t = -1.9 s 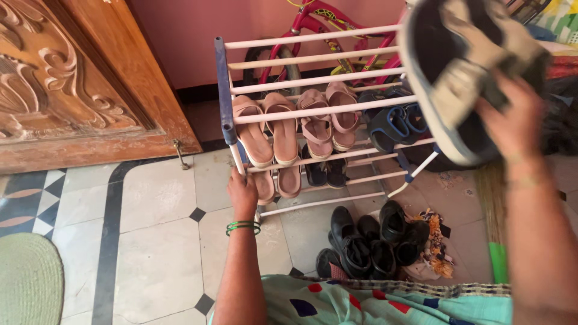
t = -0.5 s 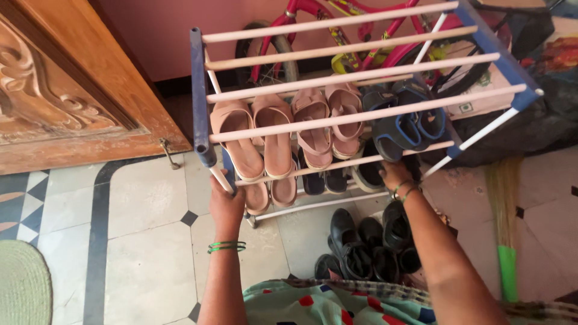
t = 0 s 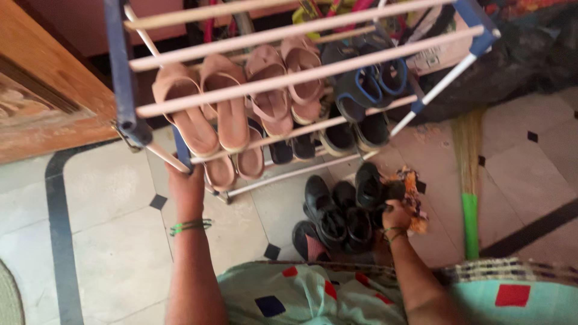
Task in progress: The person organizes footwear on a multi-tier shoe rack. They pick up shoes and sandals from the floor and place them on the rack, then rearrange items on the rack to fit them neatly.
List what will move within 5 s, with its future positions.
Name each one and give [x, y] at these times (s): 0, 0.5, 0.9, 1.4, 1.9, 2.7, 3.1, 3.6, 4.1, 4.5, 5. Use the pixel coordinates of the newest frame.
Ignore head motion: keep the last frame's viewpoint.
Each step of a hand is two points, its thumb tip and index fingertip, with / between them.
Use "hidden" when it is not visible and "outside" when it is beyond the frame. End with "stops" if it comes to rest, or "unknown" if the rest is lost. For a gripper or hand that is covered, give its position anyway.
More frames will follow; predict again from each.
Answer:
pair of black shoes with dusty soles: [378, 190] [379, 186] [379, 185] [386, 192] [378, 191] [378, 189] [376, 187] [376, 193] [381, 188] [419, 171] outside
left hand: [200, 162]/[177, 154] [207, 166]/[181, 159] [205, 165]/[180, 160] [209, 165]/[181, 155] [209, 165]/[177, 152] [204, 166]/[177, 163] [206, 171]/[177, 168] [205, 170]/[176, 167] [210, 168]/[178, 159] [213, 167]/[180, 154] [211, 166]/[183, 157]
right hand: [388, 201]/[387, 197] [362, 205]/[366, 185] [365, 196]/[364, 184] [379, 222]/[374, 213] [383, 209]/[381, 206] [364, 200]/[377, 192] [370, 217]/[381, 194] [367, 211]/[380, 194] [384, 197]/[379, 171] [467, 174]/[442, 150] outside

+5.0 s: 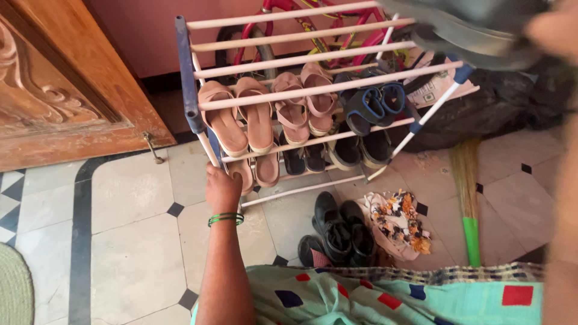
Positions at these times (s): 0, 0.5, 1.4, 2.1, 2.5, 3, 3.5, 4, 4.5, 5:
pair of black shoes with dusty soles: [474, 27] [414, 35] [405, 60] stops
pair of black leather strap shoes: [343, 231] [343, 231] [343, 231] [342, 228] [342, 222] [345, 207] [324, 45] [292, 73] stops
pair of black flip-flops with pink straps: [314, 253] [314, 253] [314, 253] [314, 253] [314, 253] [314, 253] [314, 253] [314, 253] [314, 253] [326, 241]
right hand: [494, 44]/[492, 24] [425, 53]/[412, 44] [339, 278]/[344, 279] [343, 265]/[348, 252] [337, 240]/[345, 232] [367, 220]/[372, 201] [334, 59]/[354, 28] [302, 100]/[307, 76] [332, 291]/[330, 288] [331, 279]/[330, 268]

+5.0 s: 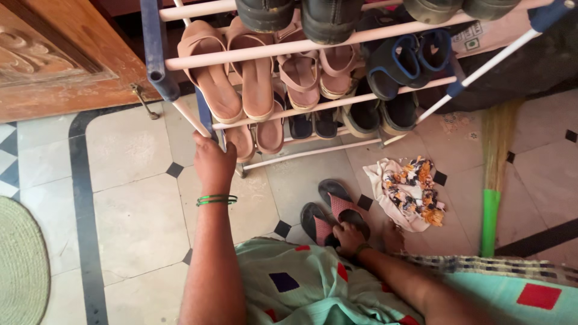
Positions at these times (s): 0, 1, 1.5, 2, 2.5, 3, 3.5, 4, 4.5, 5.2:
pair of black flip-flops with pink straps: [333, 215] [341, 190] [346, 173] [337, 150] stops
floral cloth: [406, 192] [406, 192] [406, 192] [406, 192] [406, 192] [404, 187] [399, 190] [384, 191] [393, 196] [271, 216]
left hand: [230, 141]/[203, 133] [224, 146]/[205, 137] [225, 140]/[204, 131] [221, 134]/[207, 133] [217, 142]/[203, 138] [214, 137]/[207, 137] [213, 141]/[211, 139] [215, 141]/[212, 140] [214, 140]/[209, 135] [221, 138]/[213, 137]
right hand: [337, 247]/[337, 236] [343, 199]/[340, 187] [349, 171]/[350, 160] [336, 138]/[345, 123] [332, 176]/[340, 171] [352, 170]/[371, 169] [389, 205]/[402, 199] [358, 203]/[372, 185] [379, 214]/[400, 194] [282, 214]/[277, 197]

